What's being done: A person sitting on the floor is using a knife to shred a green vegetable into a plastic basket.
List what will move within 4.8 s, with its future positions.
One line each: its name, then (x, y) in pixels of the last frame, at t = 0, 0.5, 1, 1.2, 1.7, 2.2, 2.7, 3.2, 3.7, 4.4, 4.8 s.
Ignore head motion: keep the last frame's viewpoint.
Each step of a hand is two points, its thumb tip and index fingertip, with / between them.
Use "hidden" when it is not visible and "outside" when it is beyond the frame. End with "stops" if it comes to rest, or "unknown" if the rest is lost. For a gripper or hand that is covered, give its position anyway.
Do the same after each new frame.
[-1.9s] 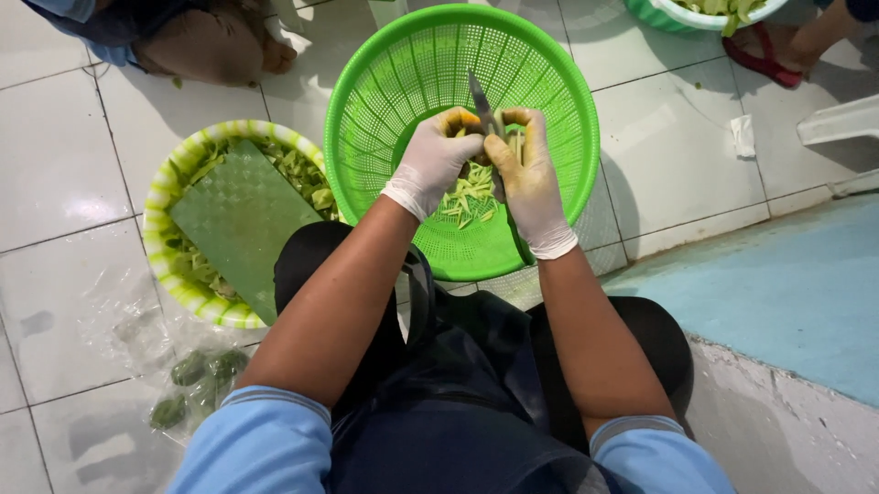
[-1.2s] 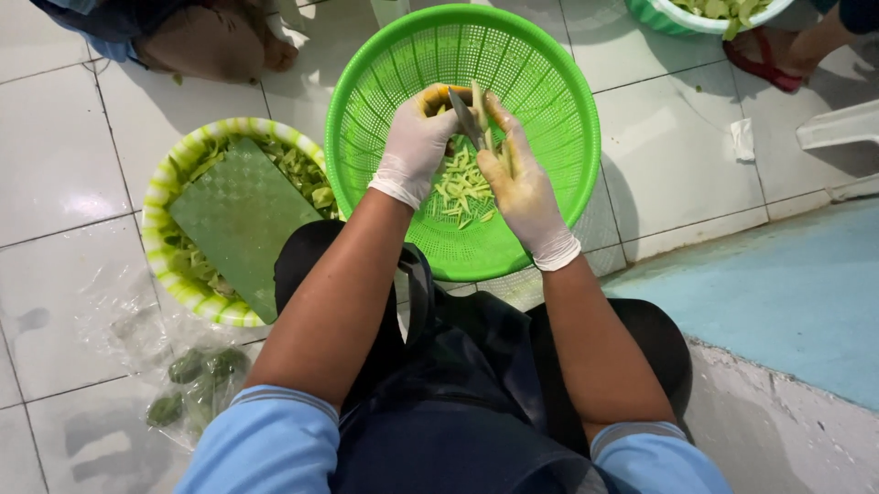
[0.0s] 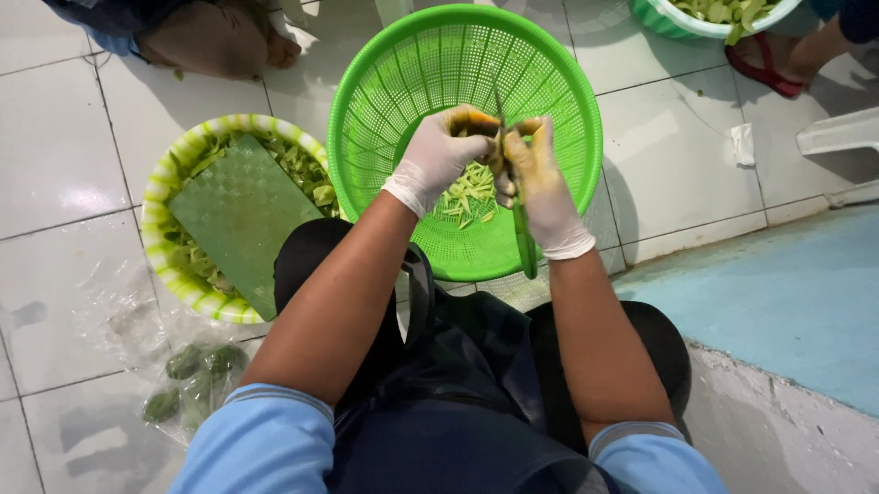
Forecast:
pale green vegetable piece: (496, 140) (487, 118) (480, 112) (482, 115) (488, 127) (535, 169) (497, 154) (482, 111) (477, 106) (482, 120) (480, 120)
left hand: (496, 146)/(501, 128) (490, 125)/(489, 102) (479, 116)/(482, 102) (479, 117)/(482, 105) (484, 126)/(492, 114) (476, 117)/(475, 87) (491, 157)/(500, 141) (478, 116)/(480, 100) (474, 117)/(476, 99) (486, 127)/(483, 108) (453, 86)/(462, 67)
right hand: (515, 128)/(517, 129) (507, 136)/(503, 111) (494, 145)/(490, 108) (496, 145)/(488, 116) (501, 145)/(502, 125) (547, 118)/(501, 133) (556, 104)/(508, 157) (508, 136)/(495, 104) (499, 142)/(487, 103) (504, 135)/(497, 121) (512, 134)/(493, 114)

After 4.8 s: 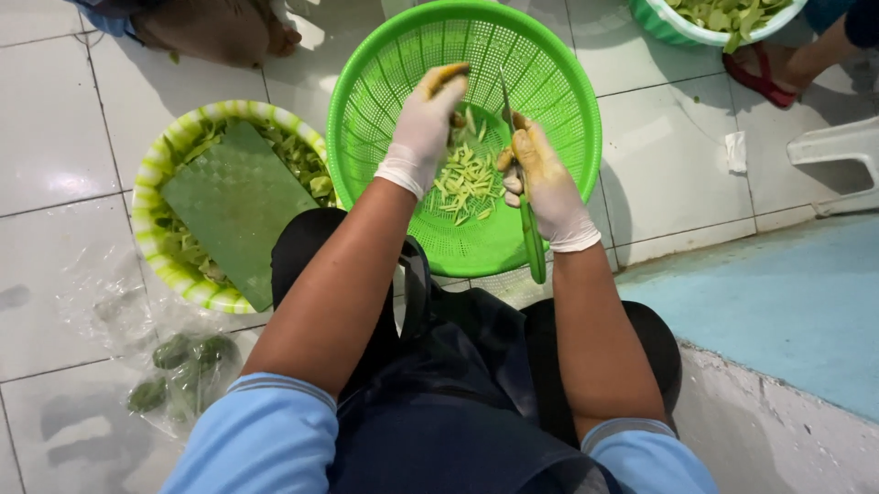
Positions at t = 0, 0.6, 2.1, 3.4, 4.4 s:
green-handled knife: (521, 176) (517, 171) (498, 187) (529, 184) (520, 180)
pale green vegetable piece: (488, 119) (485, 119) (460, 94) (507, 118) (521, 142)
left hand: (463, 84)/(472, 66) (486, 111)/(499, 86) (454, 92)/(459, 54) (485, 94)/(499, 86) (505, 118)/(512, 108)
right hand: (521, 133)/(502, 113) (504, 147)/(502, 140) (496, 157)/(480, 112) (555, 140)/(505, 164) (551, 141)/(506, 160)

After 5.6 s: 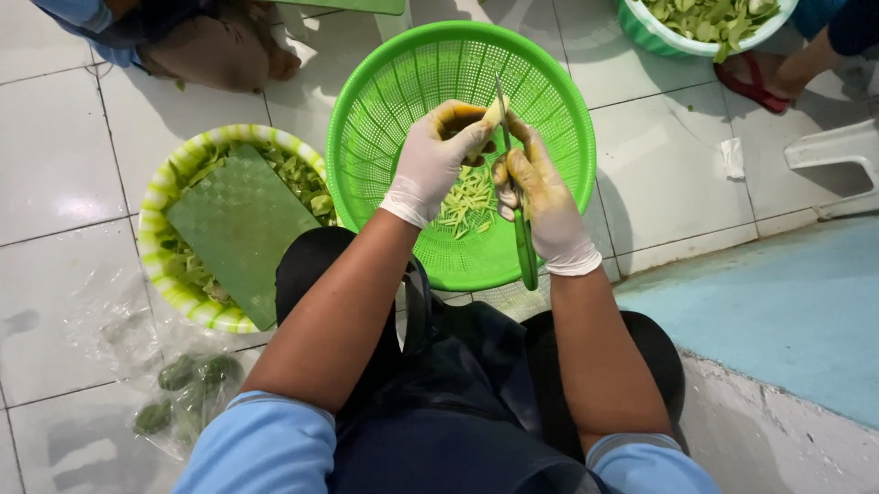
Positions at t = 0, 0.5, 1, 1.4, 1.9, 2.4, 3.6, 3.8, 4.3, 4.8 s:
green-handled knife: (516, 185) (502, 186) (505, 185) (512, 190) (488, 183) (490, 180) (485, 173) stops
pale green vegetable piece: (494, 115) (484, 111) (492, 131) (485, 147) (470, 112) (481, 126) (468, 114) (470, 114) (472, 116) (488, 142)
left hand: (495, 124)/(489, 114) (469, 126)/(475, 93) (488, 146)/(486, 113) (487, 153)/(491, 119) (461, 130)/(465, 96) (480, 145)/(480, 120) (460, 110)/(458, 94) (463, 115)/(460, 97) (463, 117)/(463, 106) (492, 144)/(481, 133)
right hand: (518, 150)/(507, 117) (493, 170)/(505, 108) (501, 146)/(511, 103) (514, 141)/(515, 114) (481, 177)/(485, 119) (481, 162)/(488, 124) (479, 171)/(488, 118) (481, 171)/(490, 120) (480, 174)/(489, 116) (481, 163)/(495, 137)

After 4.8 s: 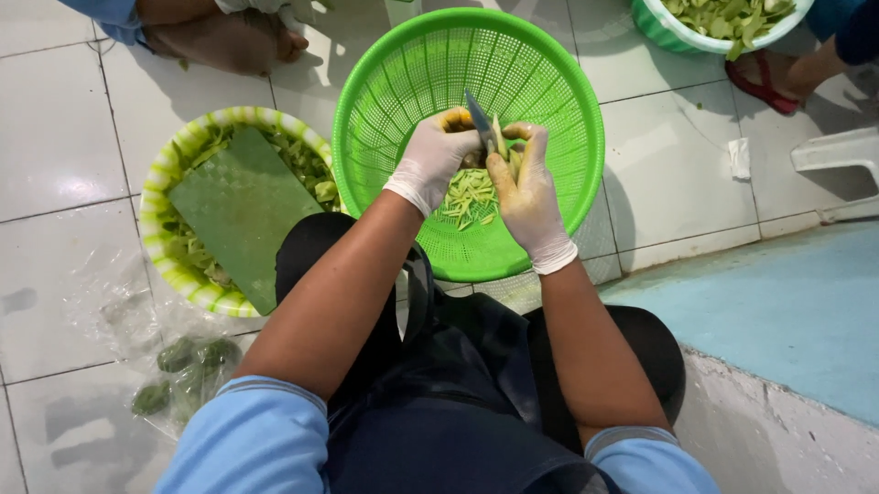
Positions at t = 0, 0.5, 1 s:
green-handled knife: (500, 167) (521, 159) (506, 173)
left hand: (500, 139)/(489, 127) (512, 145)/(504, 147) (474, 123)/(474, 140)
right hand: (489, 157)/(504, 132) (516, 139)/(523, 133) (522, 120)/(518, 126)

